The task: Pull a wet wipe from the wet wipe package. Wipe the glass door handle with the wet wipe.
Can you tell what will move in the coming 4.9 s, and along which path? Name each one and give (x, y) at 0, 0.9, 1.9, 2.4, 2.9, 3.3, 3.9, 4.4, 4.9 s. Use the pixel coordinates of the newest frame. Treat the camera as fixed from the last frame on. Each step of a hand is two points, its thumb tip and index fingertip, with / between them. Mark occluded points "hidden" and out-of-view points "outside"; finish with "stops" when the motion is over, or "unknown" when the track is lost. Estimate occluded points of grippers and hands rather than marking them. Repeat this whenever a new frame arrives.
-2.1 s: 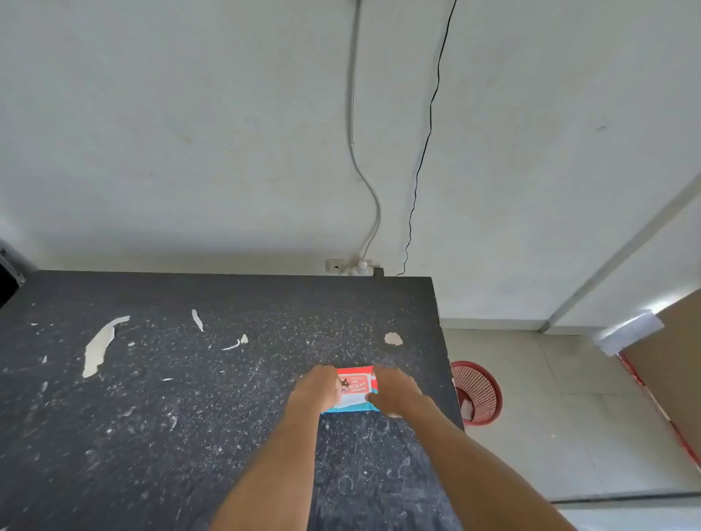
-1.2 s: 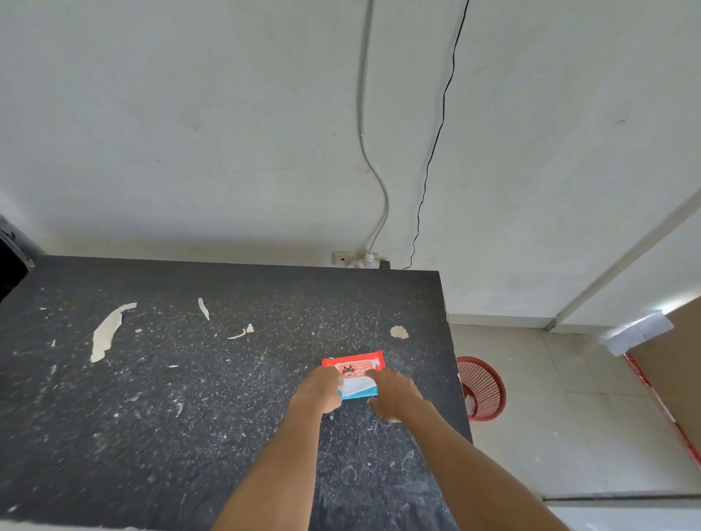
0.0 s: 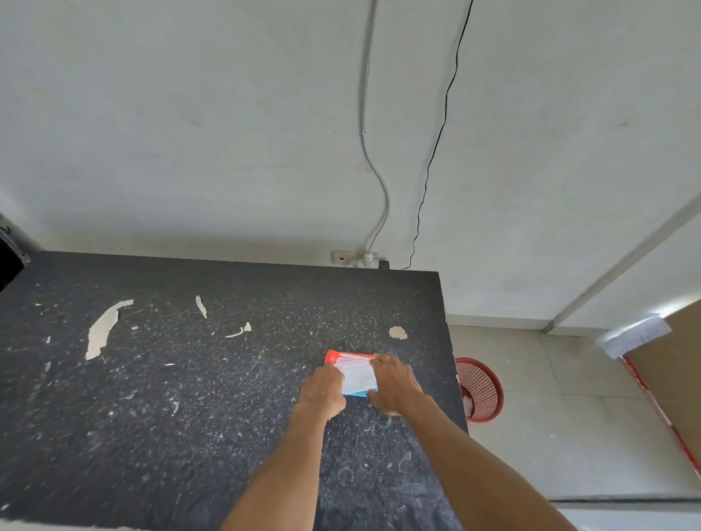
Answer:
red and blue wet wipe package: (354, 374) (359, 371) (357, 374) (356, 373) (354, 372) (354, 374) (362, 389) stops
white wet wipe: (357, 377) (362, 374) (373, 340) (380, 350) (378, 360) (378, 359) (374, 310) (402, 221) (415, 186)
left hand: (335, 393)/(337, 373) (347, 367)/(341, 358) (348, 385)/(347, 362) (349, 386)/(356, 358) (343, 396)/(350, 372) (346, 391)/(349, 370) (360, 306)/(369, 293) (383, 213)/(384, 209) (394, 169)/(399, 164)
right hand: (367, 388)/(370, 359) (373, 384)/(373, 353) (391, 332)/(394, 329) (377, 370)/(376, 355) (372, 389)/(369, 368) (373, 389)/(370, 366) (371, 308)/(365, 297) (419, 220)/(406, 203) (434, 176)/(423, 152)

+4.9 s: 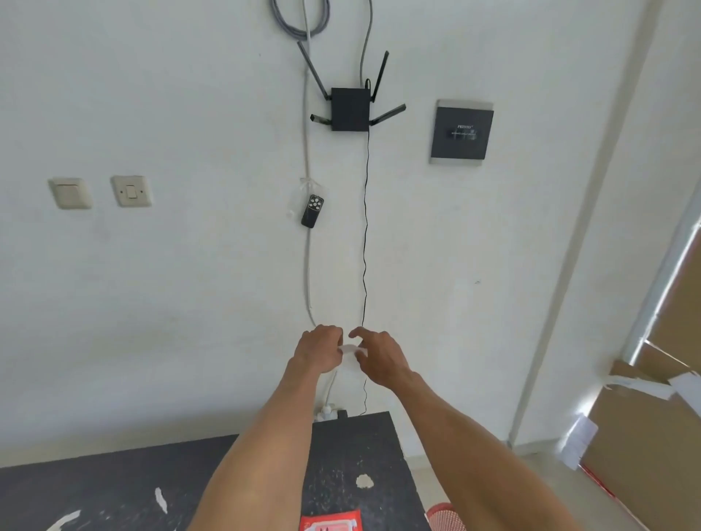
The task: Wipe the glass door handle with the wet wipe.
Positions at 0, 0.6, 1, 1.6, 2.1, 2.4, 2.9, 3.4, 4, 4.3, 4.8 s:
white wet wipe: (350, 356) (441, 340) (601, 367) outside outside outside outside outside outside outside outside
left hand: (336, 346)/(338, 342) (422, 326)/(429, 323) (572, 347)/(579, 348) outside outside outside outside outside outside outside outside
right hand: (360, 349)/(351, 335) (458, 335)/(448, 316) (627, 359)/(611, 337) outside outside outside outside outside outside outside outside

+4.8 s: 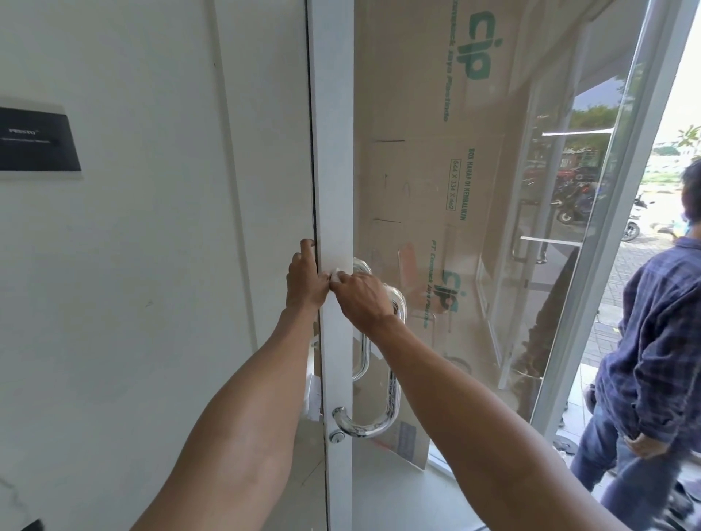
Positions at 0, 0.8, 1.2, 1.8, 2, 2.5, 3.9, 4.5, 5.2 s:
white wet wipe: (337, 277) (339, 278) (363, 288) (352, 290) (379, 287) (356, 289) (386, 293) (384, 337) (386, 344)
left hand: (334, 270)/(315, 247) (334, 271)/(316, 249) (320, 273)/(313, 248) (338, 300)/(348, 278) (338, 297)/(346, 280) (344, 293)/(351, 282) (333, 290)/(343, 272) (335, 289)/(344, 275) (337, 291)/(345, 280)
right hand: (347, 290)/(337, 284) (347, 288)/(336, 266) (373, 302)/(366, 279) (360, 292)/(345, 278) (384, 299)/(385, 278) (365, 294)/(351, 278) (380, 299)/(394, 284) (377, 337)/(390, 333) (377, 345)/(388, 345)

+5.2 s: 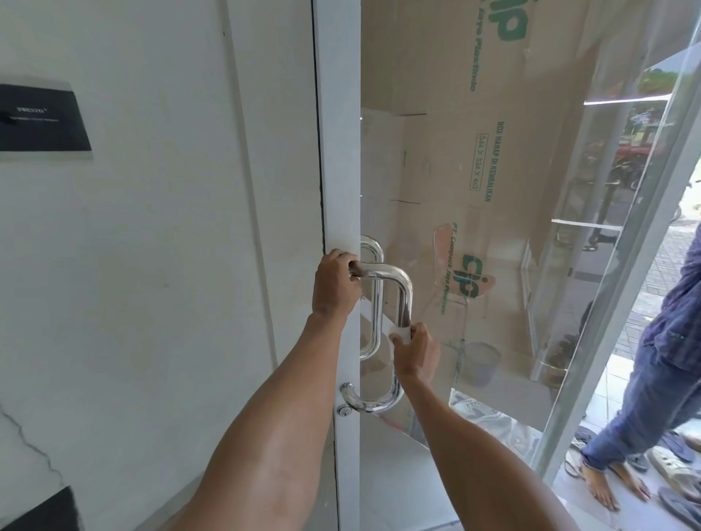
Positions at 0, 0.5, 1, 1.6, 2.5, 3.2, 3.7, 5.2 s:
white wet wipe: (401, 334) (402, 309) (398, 352) (399, 352) (410, 316) (398, 303) (393, 351) (403, 277)
right hand: (391, 335)/(403, 335) (396, 308)/(404, 310) (391, 352)/(399, 355) (395, 347)/(401, 353) (411, 327)/(406, 322) (395, 308)/(395, 307) (394, 355)/(396, 358) (414, 252)/(393, 265)

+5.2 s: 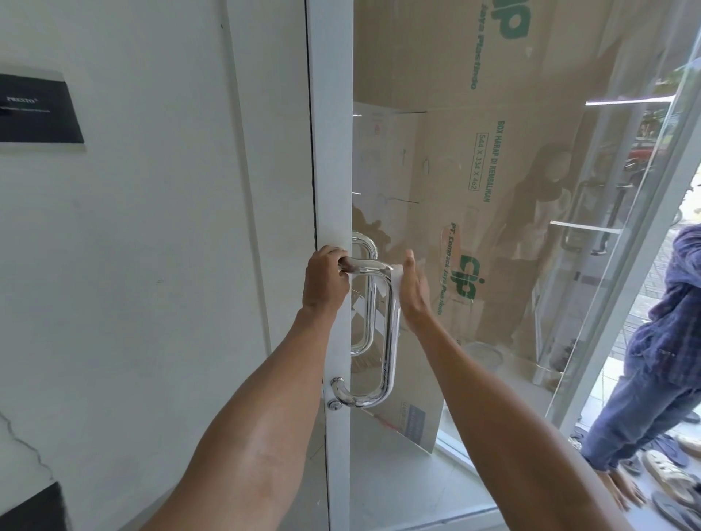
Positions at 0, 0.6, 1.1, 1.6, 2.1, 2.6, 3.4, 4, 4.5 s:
white wet wipe: (396, 278) (376, 273) (385, 267) (354, 266) (359, 269) (377, 270) (360, 261) (362, 256) (352, 249)
left hand: (337, 277)/(348, 262) (337, 275)/(349, 258) (338, 278)/(348, 257) (343, 281)/(347, 256) (348, 275)/(362, 257) (360, 269)/(356, 265) (353, 288)/(350, 245) (370, 288)/(349, 253) (359, 249)/(342, 254)
right hand: (409, 252)/(387, 265) (385, 230)/(367, 269) (395, 262)/(391, 278) (360, 256)/(355, 259) (364, 261)/(358, 265) (393, 293)/(394, 282) stops

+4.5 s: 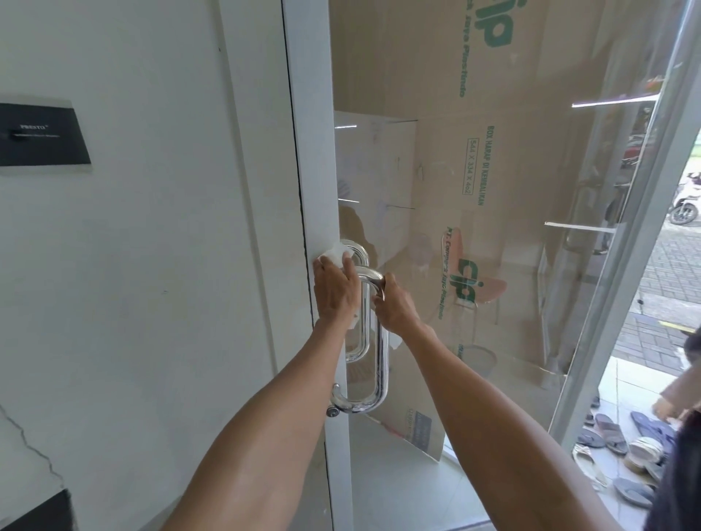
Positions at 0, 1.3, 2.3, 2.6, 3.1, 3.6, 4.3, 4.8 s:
white wet wipe: (337, 255) (355, 271) (331, 256) (367, 268) (367, 264) (363, 271) (364, 270) (377, 288)
left hand: (343, 255)/(329, 260) (322, 257)/(353, 263) (352, 273)/(340, 259) (371, 301)/(373, 271) (357, 295)/(371, 268) (354, 286)/(368, 262) (349, 275)/(346, 275) (342, 271)/(342, 268)
right hand: (379, 297)/(381, 290) (379, 296)/(382, 288) (373, 294)/(377, 287) (374, 294)/(378, 282) (375, 295)/(389, 268) (380, 270)/(375, 267) (365, 285)/(366, 283) (367, 299)/(379, 296)

